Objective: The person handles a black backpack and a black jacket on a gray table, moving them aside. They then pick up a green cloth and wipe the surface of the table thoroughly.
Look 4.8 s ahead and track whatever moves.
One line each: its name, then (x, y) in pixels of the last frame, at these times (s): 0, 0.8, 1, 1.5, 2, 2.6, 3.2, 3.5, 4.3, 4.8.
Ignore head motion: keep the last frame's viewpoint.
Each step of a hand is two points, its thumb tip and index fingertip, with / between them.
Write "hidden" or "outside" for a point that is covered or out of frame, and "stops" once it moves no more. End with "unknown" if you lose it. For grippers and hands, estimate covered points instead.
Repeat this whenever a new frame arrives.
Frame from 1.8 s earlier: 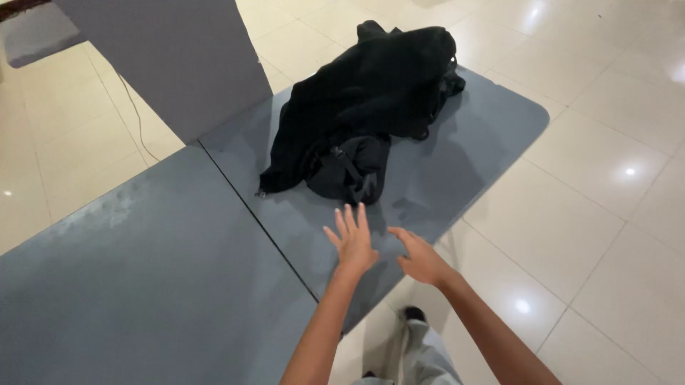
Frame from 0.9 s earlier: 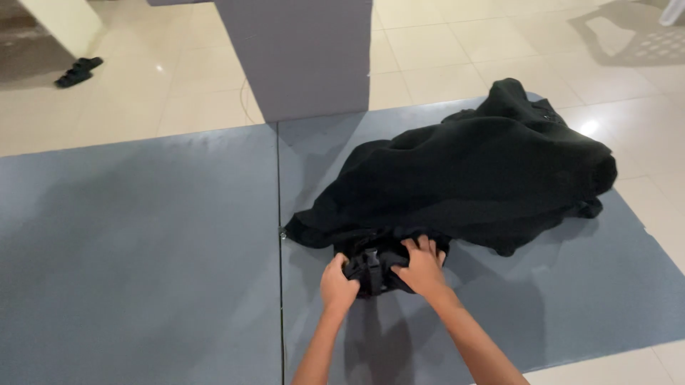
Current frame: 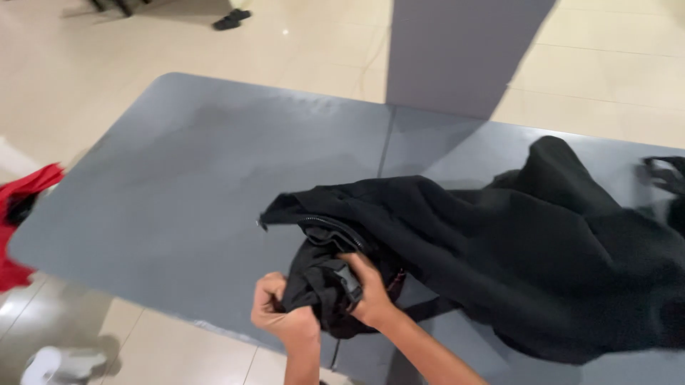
black backpack: (326, 280) (290, 326) (271, 326) (257, 324) (276, 299) (267, 286) stops
black jacket: (514, 257) (514, 257) (494, 259) (498, 249) (503, 257) (514, 246) stops
keychain with maroon and white cords: (398, 280) (398, 280) (398, 280) (398, 280) (386, 283) (402, 274) (399, 265) stops
left hand: (297, 279)/(288, 294) (235, 330)/(245, 320) (227, 343)/(225, 332) (187, 310)/(189, 287) (192, 313)/(193, 275) (392, 288)/(391, 265) (387, 263)/(386, 257) (394, 248)/(389, 248) (404, 262)/(393, 245) (393, 241)/(392, 241)
right hand: (332, 293)/(338, 258) (322, 262)/(323, 238) (351, 235)/(363, 204) (376, 247)/(376, 227) (397, 287)/(381, 268) (420, 284)/(404, 261) (424, 271)/(420, 256) (411, 264)/(410, 258) (414, 253)/(411, 242) (412, 260)/(411, 251)

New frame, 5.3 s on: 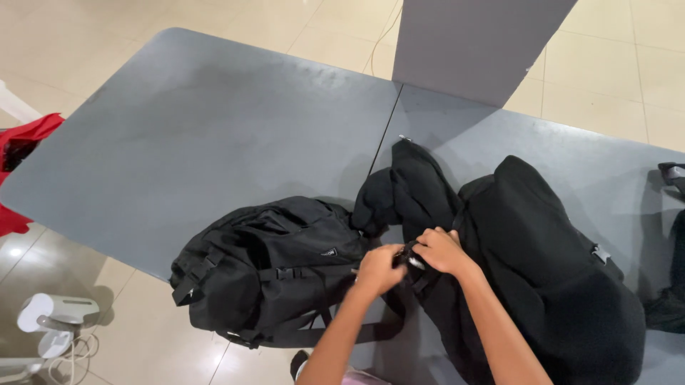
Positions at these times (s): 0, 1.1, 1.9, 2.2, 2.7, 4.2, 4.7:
keychain with maroon and white cords: (410, 260) (390, 253) (398, 252) (386, 252) (397, 269) (388, 258) (390, 258)
left hand: (404, 266)/(403, 247) (387, 255)/(385, 248) (399, 247)/(403, 238) (379, 233)/(383, 228) (371, 273)/(378, 267) (380, 262)/(367, 249) (386, 252)/(384, 253)
right hand: (416, 248)/(419, 247) (397, 270)/(410, 241) (409, 262)/(415, 259) (410, 278)/(416, 274) (419, 270)/(414, 244) (441, 250)/(437, 235) (409, 258)/(403, 248)

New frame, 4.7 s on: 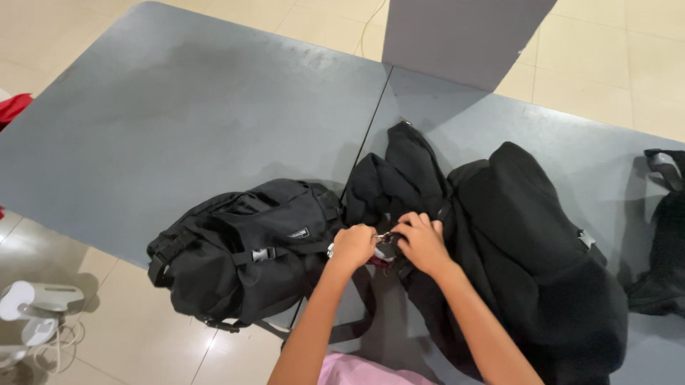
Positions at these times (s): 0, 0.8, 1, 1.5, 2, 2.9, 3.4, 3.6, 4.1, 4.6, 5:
black backpack: (244, 251) (244, 251) (244, 251) (244, 251) (244, 251) (244, 251) (240, 251) (246, 251) (273, 235) stops
black jacket: (514, 251) (514, 251) (514, 251) (514, 249) (509, 252) (485, 267) (485, 267) (485, 267) (484, 253) (584, 242) (577, 271)
keychain with maroon and white cords: (381, 244) (386, 249) (384, 250) (377, 249) (360, 246) (362, 243) (357, 206) (354, 201) (342, 223) (354, 196) (373, 198)
left hand: (377, 238)/(375, 239) (385, 247)/(373, 243) (390, 252)/(368, 245) (365, 251)/(366, 240) (350, 248)/(338, 225) (331, 247)/(330, 239) (319, 211)/(318, 203) (334, 212)/(327, 174) (357, 225)/(345, 216) (374, 190)/(364, 193) (391, 189)/(389, 192)
right hand: (400, 243)/(394, 233) (396, 241)/(400, 232) (403, 239)/(398, 231) (433, 231)/(419, 218) (431, 258)/(421, 211) (386, 246)/(394, 253) (377, 219)/(391, 212) (369, 224)/(375, 210) (440, 232)/(431, 216) (647, 196)/(641, 184) (393, 212)/(400, 185)

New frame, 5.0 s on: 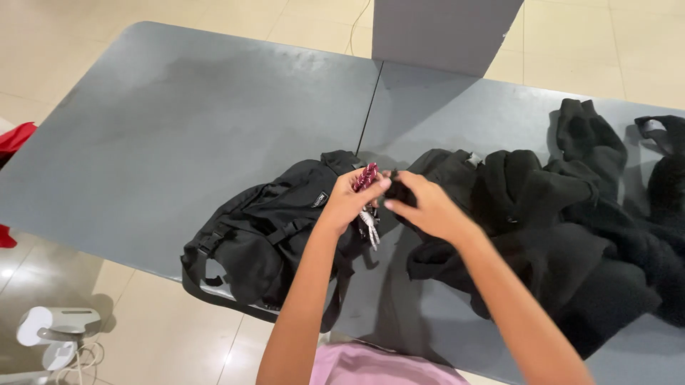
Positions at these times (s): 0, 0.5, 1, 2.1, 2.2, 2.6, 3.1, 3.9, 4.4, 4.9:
keychain with maroon and white cords: (368, 192) (370, 200) (386, 213) (384, 211) (384, 213) (398, 217) (398, 219) (405, 210) (373, 206) (348, 243)
black bag with zipper pull: (449, 187) (467, 192) (467, 194) (473, 194) (474, 195) (475, 196) (475, 199) (474, 200) (463, 208) (463, 208)
left hand: (385, 182)/(383, 185) (352, 172)/(356, 182) (397, 213)/(396, 205) (380, 183)/(384, 200) (370, 179)/(372, 196) (363, 182)/(343, 169) (400, 225)/(401, 208) (399, 212)/(402, 197) (367, 191)/(364, 180) (301, 221)/(276, 206)
right hand: (389, 204)/(393, 177) (412, 203)/(407, 204) (419, 204)/(406, 204) (419, 202)/(409, 208) (422, 202)/(412, 211) (417, 207)/(417, 207) (425, 214)/(425, 211) (423, 207)/(417, 216) (444, 211)/(445, 206) (364, 213)/(365, 183)

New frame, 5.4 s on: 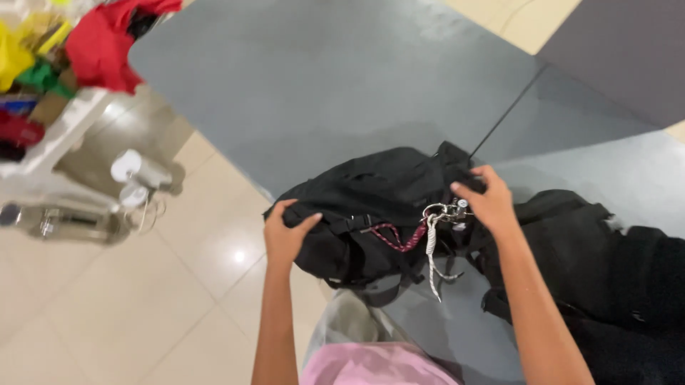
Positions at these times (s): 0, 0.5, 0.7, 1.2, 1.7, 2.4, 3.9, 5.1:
black backpack: (375, 209) (293, 224) (255, 244) (234, 252) (232, 252) (238, 256) (230, 249) (246, 258)
keychain with maroon and white cords: (430, 225) (430, 225) (430, 225) (430, 225) (430, 225) (430, 225) (430, 225) (305, 250)
left hand: (319, 216)/(297, 204) (200, 262)/(175, 254) (147, 304)/(119, 302) (122, 326)/(93, 330) (121, 326)/(91, 330) (129, 329)/(102, 332) (168, 268)/(159, 268) (190, 256)/(179, 252)
right hand: (456, 186)/(474, 174) (389, 173)/(395, 169) (342, 170)/(350, 169) (305, 175)/(309, 173) (300, 180)/(306, 179) (298, 185)/(303, 183) (262, 216)/(266, 216) (290, 237)/(291, 237)

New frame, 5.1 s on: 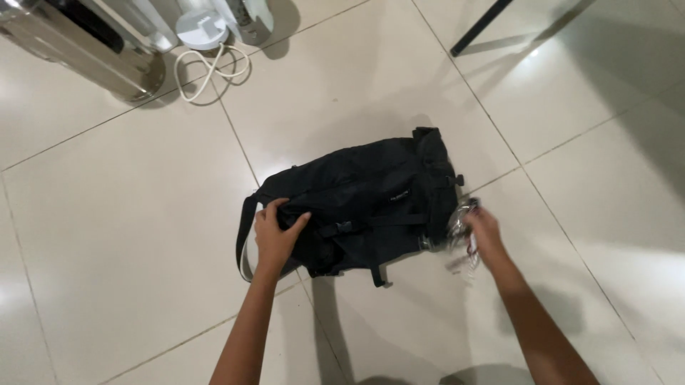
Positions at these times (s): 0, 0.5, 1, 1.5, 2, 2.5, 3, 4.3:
black backpack: (359, 203) (358, 204) (330, 215) (263, 179) (251, 176) (250, 164) (250, 164) hidden
keychain with maroon and white cords: (463, 230) (415, 178) (383, 196) (293, 167) (258, 148) (229, 157) (233, 263) outside
left hand: (307, 216)/(285, 199) (287, 237)/(272, 224) (211, 263)/(193, 258) (90, 221)/(74, 206) (118, 181)/(105, 169) (189, 152)/(192, 143) (191, 274)/(224, 233) unknown
right hand: (467, 217)/(463, 213) (406, 189)/(415, 181) (368, 205)/(378, 198) (278, 171)/(289, 164) (252, 150)/(259, 137) (235, 129)/(236, 129) (251, 246)/(233, 243) outside

